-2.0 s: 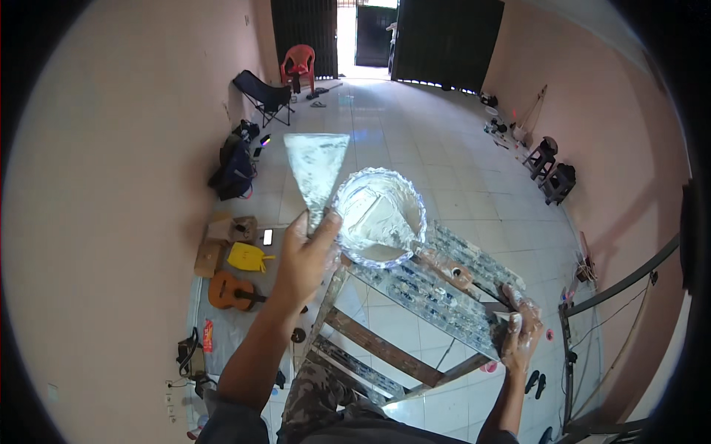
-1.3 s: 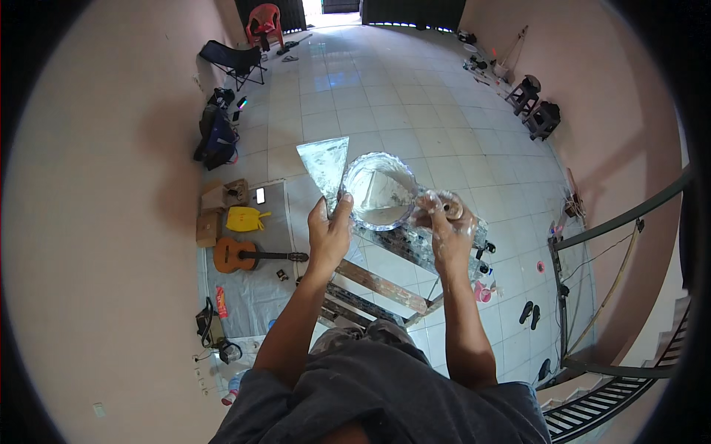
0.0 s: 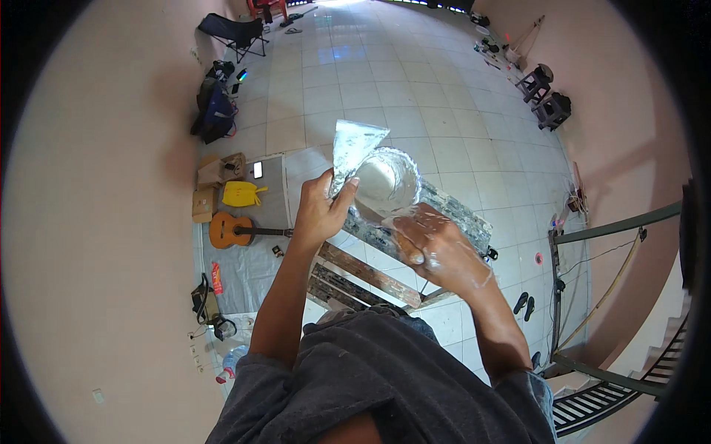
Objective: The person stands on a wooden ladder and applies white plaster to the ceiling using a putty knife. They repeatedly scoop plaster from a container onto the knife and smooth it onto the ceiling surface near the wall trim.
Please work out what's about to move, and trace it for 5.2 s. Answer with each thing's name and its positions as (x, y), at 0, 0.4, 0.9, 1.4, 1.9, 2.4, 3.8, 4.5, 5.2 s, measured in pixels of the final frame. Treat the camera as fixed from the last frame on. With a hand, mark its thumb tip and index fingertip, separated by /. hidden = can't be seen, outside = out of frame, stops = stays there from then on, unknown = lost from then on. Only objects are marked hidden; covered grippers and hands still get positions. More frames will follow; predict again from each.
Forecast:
putty knife with dark handle: (349, 160) (366, 157) (377, 167) (375, 176) (348, 189) (336, 205) (372, 226) (388, 243) (401, 230)
putty knife with wooden handle: (375, 216) (398, 205) (417, 218) (419, 217) (404, 226) (396, 226) (453, 205) (447, 255) (465, 243)
round plastic plaster container: (386, 182) (391, 188) (396, 192) (395, 195) (387, 196) (384, 199) (392, 208) stops
left hand: (356, 182)/(351, 179) (365, 179)/(359, 172) (374, 186)/(367, 177) (371, 195)/(364, 184) (361, 207)/(359, 199) (355, 218)/(350, 213) (347, 243)/(348, 261) (367, 251)/(365, 262) (380, 246)/(379, 256)
right hand: (405, 242)/(397, 222) (428, 229)/(415, 215) (423, 244)/(421, 225) (433, 247)/(431, 233) (424, 250)/(424, 238) (417, 257)/(411, 245) (480, 254)/(474, 229) (468, 297)/(477, 297) (477, 285)/(479, 280)

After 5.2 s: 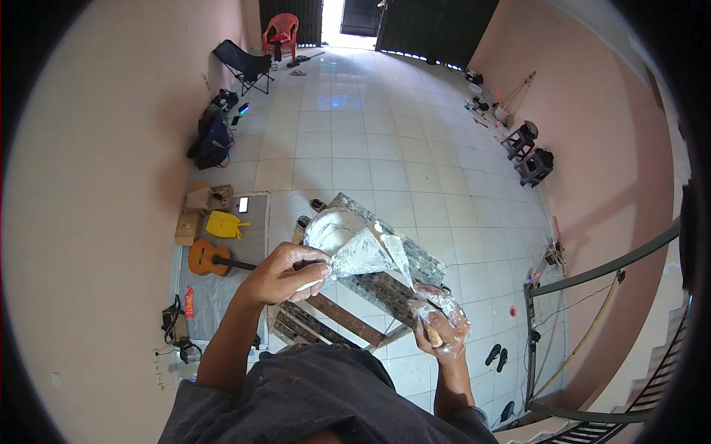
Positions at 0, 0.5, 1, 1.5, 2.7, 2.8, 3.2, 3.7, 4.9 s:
putty knife with dark handle: (348, 259) (353, 228) (358, 236) (358, 243) (367, 236) (368, 235) (358, 249) (363, 241) (309, 220)
putty knife with wooden handle: (405, 274) (450, 254) (443, 241) (417, 247) (455, 245) (446, 237) (409, 262) (424, 271) (414, 265)
left hand: (327, 270)/(327, 279) (331, 250)/(332, 252) (339, 255)/(341, 264) (331, 252)/(332, 267) (342, 247)/(339, 265) (344, 246)/(342, 265) (331, 255)/(338, 260) (335, 256)/(335, 265) (301, 242)/(303, 237)
right hand: (419, 315)/(419, 309) (469, 294)/(465, 277) (473, 280)/(464, 261) (445, 291)/(451, 268) (469, 286)/(460, 267) (462, 279)/(453, 261) (426, 287)/(430, 273) (434, 294)/(431, 283) (417, 300)/(422, 284)

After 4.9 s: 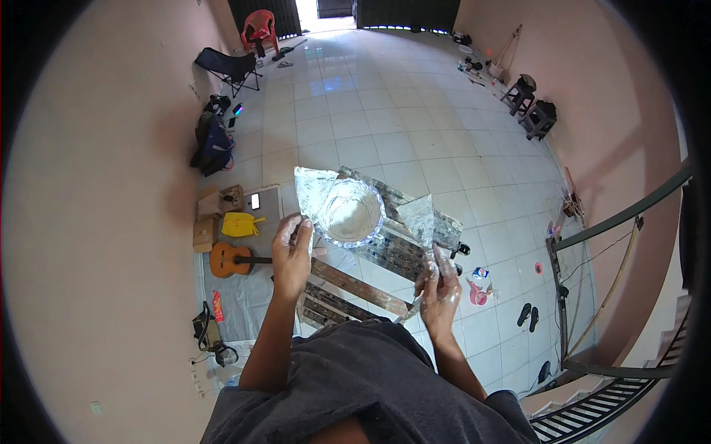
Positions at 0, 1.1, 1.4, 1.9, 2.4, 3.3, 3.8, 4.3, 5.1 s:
putty knife with dark handle: (311, 201) (324, 212) (328, 216) (340, 215) (331, 220) (326, 206) (335, 198) (344, 197) (354, 199)
putty knife with wooden handle: (422, 229) (416, 237) (415, 240) (413, 240) (416, 222) (410, 219) (402, 224) stops
left hand: (307, 223)/(308, 218) (324, 236)/(326, 232) (326, 238)/(328, 235) (338, 241)/(332, 238) (323, 246)/(322, 242) (308, 233)/(317, 244) (319, 226)/(318, 216) (329, 229)/(326, 218) (329, 229)/(335, 208)
right hand: (431, 264)/(434, 247) (420, 273)/(425, 255) (420, 274)/(423, 258) (420, 278)/(425, 257) (426, 265)/(425, 244) (428, 243)/(421, 228) (422, 245)/(414, 255) (420, 242)/(414, 250) (421, 248)/(413, 242)

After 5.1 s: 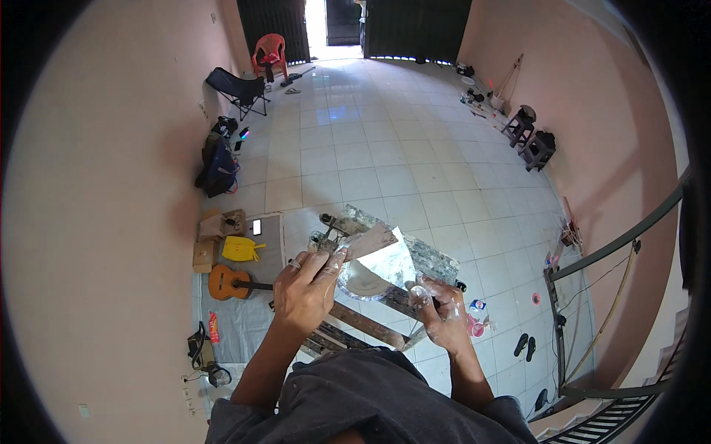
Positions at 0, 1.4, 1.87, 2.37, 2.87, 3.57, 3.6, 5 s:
putty knife with dark handle: (359, 246) (299, 214) (300, 214) (306, 221) (303, 226) (299, 223) (300, 224) (316, 232)
putty knife with wooden handle: (400, 271) (429, 211) (427, 211) (433, 217) (429, 224) (425, 228) (425, 228) (454, 207)
left hand: (334, 273)/(341, 255) (303, 233)/(297, 226) (305, 232)/(299, 227) (307, 239)/(302, 234) (305, 244)/(299, 241) (303, 238)/(297, 236) (302, 238)/(295, 236) (315, 246)/(311, 246)
right hand: (420, 292)/(412, 286) (429, 229)/(427, 231) (427, 229)/(426, 230) (431, 237)/(431, 238) (427, 241)/(435, 238) (424, 244)/(431, 242) (424, 244)/(431, 241) (455, 228)/(453, 230)

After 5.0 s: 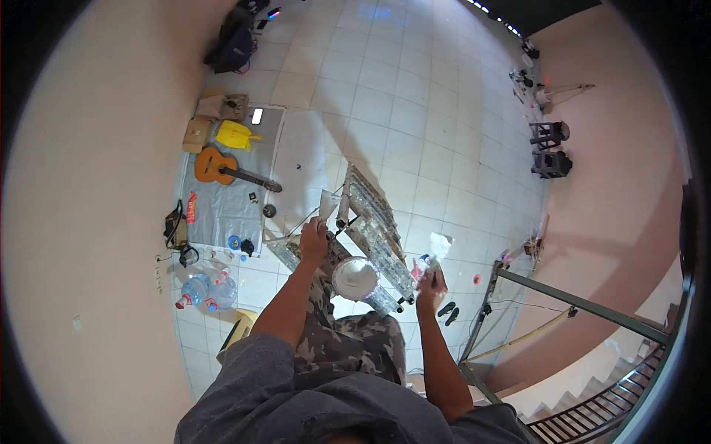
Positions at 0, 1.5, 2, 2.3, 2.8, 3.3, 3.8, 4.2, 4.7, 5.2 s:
putty knife with dark handle: (327, 209) (344, 303) (362, 231) (374, 151) (355, 27) (257, 107) (176, 121) hidden hidden hidden
putty knife with wooden handle: (438, 253) (441, 186) (442, 144) (441, 119) (489, 157) (571, 236) (384, 66) (38, 317) hidden hidden
left hand: (323, 223)/(318, 219) (268, 375)/(302, 376) (317, 340)/(317, 355) (335, 250)/(332, 272) (313, 143)/(316, 163) (264, 228)/(284, 234) (193, 192)/(193, 180) (86, 417)/(82, 392) unknown
right hand: (429, 271)/(428, 268) (471, 188)/(498, 184) (484, 200)/(495, 181) (479, 182)/(480, 149) (528, 233)/(511, 185) (624, 286)/(593, 228) (508, 146)/(505, 140) (374, 362)/(268, 270) unknown

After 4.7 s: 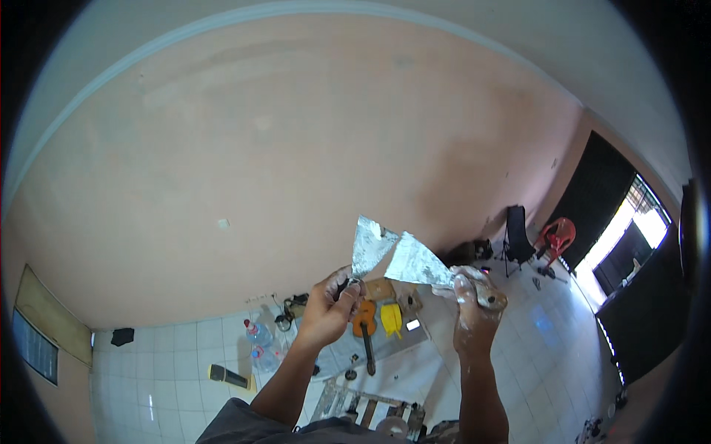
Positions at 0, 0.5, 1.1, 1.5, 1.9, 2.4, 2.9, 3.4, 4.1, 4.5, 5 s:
putty knife with dark handle: (366, 253) (370, 269) (376, 282) (362, 278) (347, 290) (350, 287) (361, 286) (345, 290) (335, 296) (345, 287) (342, 291)
putty knife with wooden handle: (430, 270) (419, 281) (420, 285) (420, 277) (366, 64) hidden hidden hidden hidden hidden hidden
left hand: (357, 288)/(365, 288) (364, 303)/(363, 284) (363, 309)/(370, 283) (349, 307)/(353, 289) (334, 315)/(341, 313) (340, 313)/(346, 307) (343, 310)/(350, 306) (338, 313)/(345, 311) (327, 316)/(336, 320) (335, 310)/(344, 310) (333, 312)/(342, 311)
right hand: (460, 282)/(457, 274) (455, 292)/(449, 289) (449, 294)/(444, 290) (455, 287)/(448, 280) (427, 76)/(415, 74) unknown

